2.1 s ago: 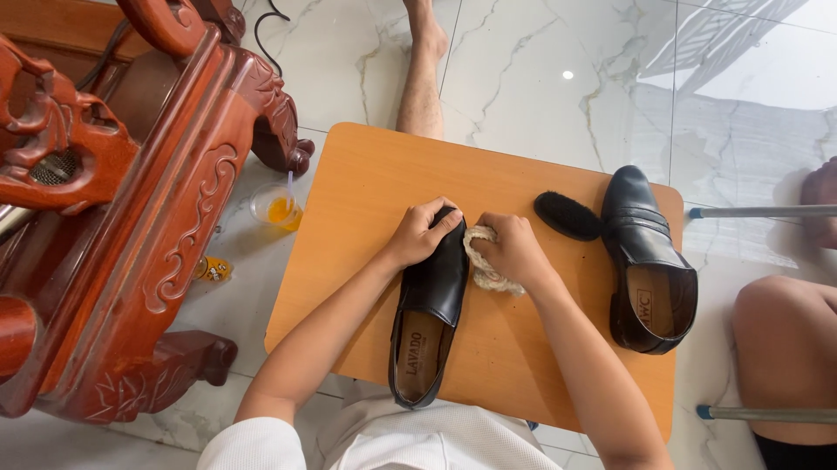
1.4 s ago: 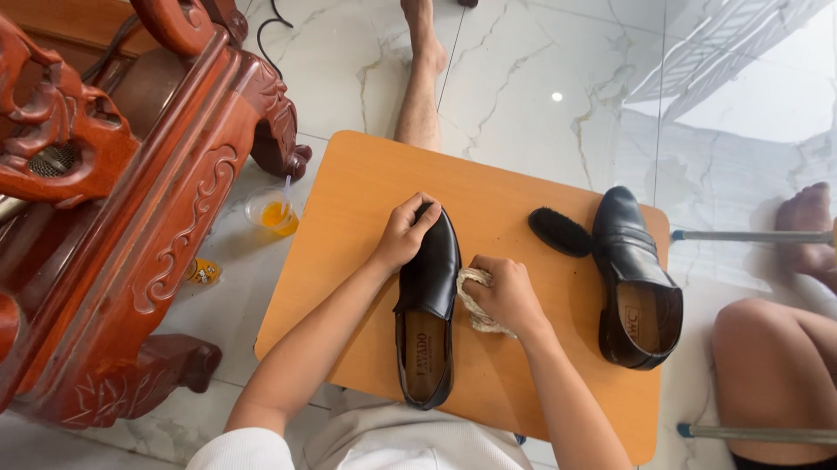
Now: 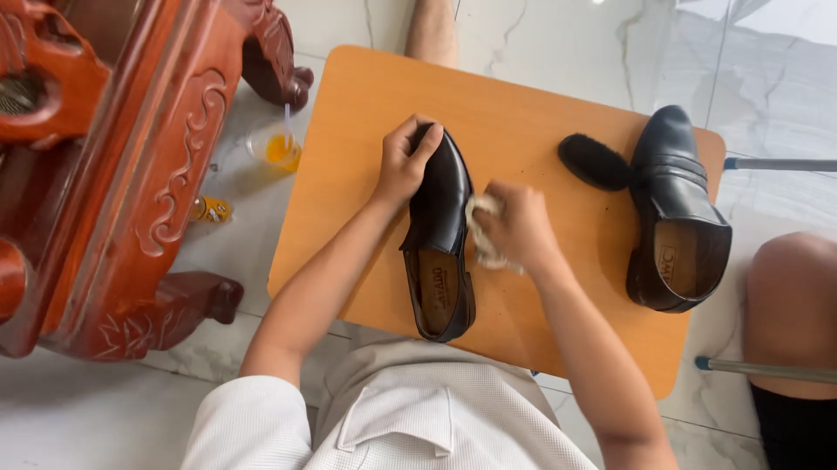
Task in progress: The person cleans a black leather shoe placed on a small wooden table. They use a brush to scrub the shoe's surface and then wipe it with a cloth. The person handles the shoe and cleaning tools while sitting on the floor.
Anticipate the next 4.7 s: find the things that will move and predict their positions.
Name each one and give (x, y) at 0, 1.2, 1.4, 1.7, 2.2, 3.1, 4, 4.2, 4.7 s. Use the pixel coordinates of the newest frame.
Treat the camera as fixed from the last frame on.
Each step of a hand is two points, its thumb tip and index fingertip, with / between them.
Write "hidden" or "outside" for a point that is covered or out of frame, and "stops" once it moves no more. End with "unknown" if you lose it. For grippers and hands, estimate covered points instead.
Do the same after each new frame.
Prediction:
plain black leather loafer (Lavado insole): (438, 230) (453, 235) (464, 241) (483, 237) (506, 239) stops
crumpled off-white cloth: (485, 235) (565, 147) (604, 183) (653, 210) (656, 201) (612, 219) (658, 203) (666, 173) (658, 126)
left hand: (439, 125)/(445, 139) (440, 136)/(455, 144) (446, 138)/(459, 150) (467, 149)/(471, 146) (488, 155)/(492, 116) (579, 282)/(599, 275) (629, 262)/(635, 259) (608, 210)/(629, 207) (595, 238)/(641, 178)
right hand: (473, 220)/(482, 212) (576, 124)/(564, 118) (614, 157)/(610, 158) (670, 189)/(651, 199) (678, 198)/(644, 187) (578, 226)/(601, 179) (592, 217)/(656, 140) (666, 202)/(674, 145) (658, 99)/(666, 95)

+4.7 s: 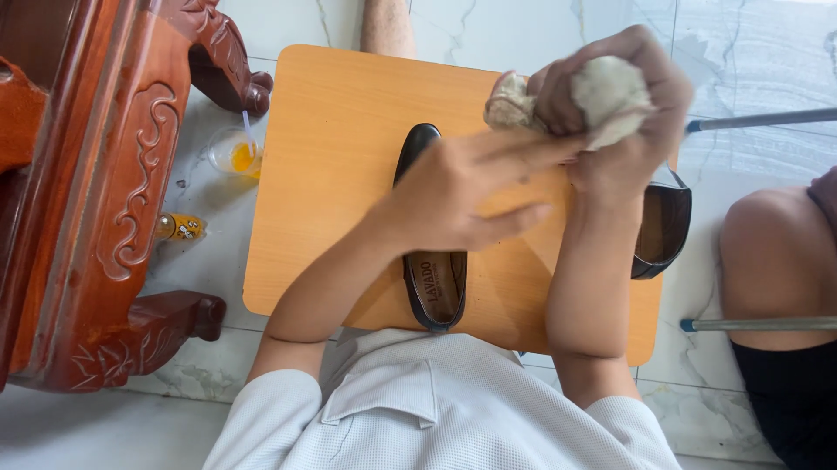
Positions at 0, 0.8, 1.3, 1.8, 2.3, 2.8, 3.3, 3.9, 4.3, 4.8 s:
plain black leather loafer (Lavado insole): (429, 258) (414, 214) (398, 225) (384, 235) (381, 243) (384, 248) (398, 261) (411, 257) (406, 226) (417, 237)
crumpled off-white cloth: (582, 99) (483, 192) (479, 181) (483, 181) (486, 183) (489, 184) (494, 193) (502, 185) (510, 180) (482, 183)
left hand: (542, 207)/(571, 147) (420, 119)/(424, 111) (427, 136)/(433, 130) (435, 161)/(438, 165) (442, 178)/(438, 182) (442, 184)/(443, 186) (453, 202)/(462, 192) (471, 206)/(464, 199) (444, 162)/(440, 159) (425, 169)/(457, 139)
right hand: (579, 76)/(583, 71) (481, 183)/(454, 182) (475, 176)/(451, 161) (480, 173)/(454, 162) (492, 177)/(461, 166) (483, 183)/(469, 177) (484, 193)/(487, 182) (487, 175)/(493, 169) (499, 159)/(501, 159) (476, 170)/(472, 166)

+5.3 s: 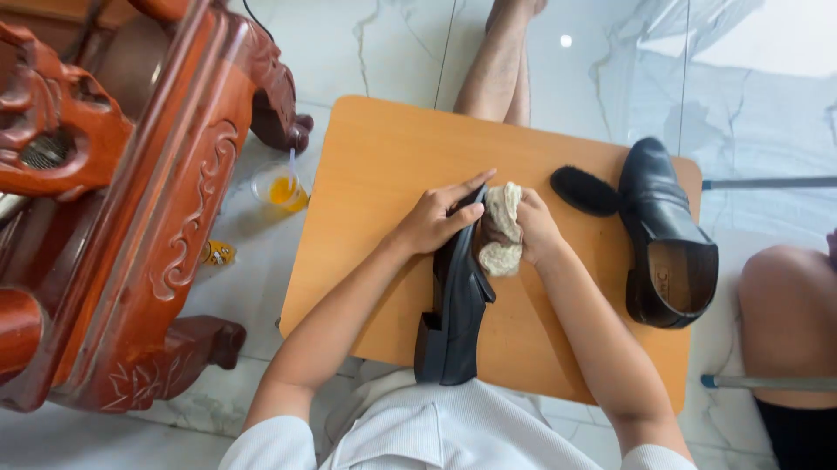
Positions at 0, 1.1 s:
crumpled off-white cloth: (501, 228) (507, 248)
right hand: (498, 196)/(498, 205) (500, 206)/(504, 234)

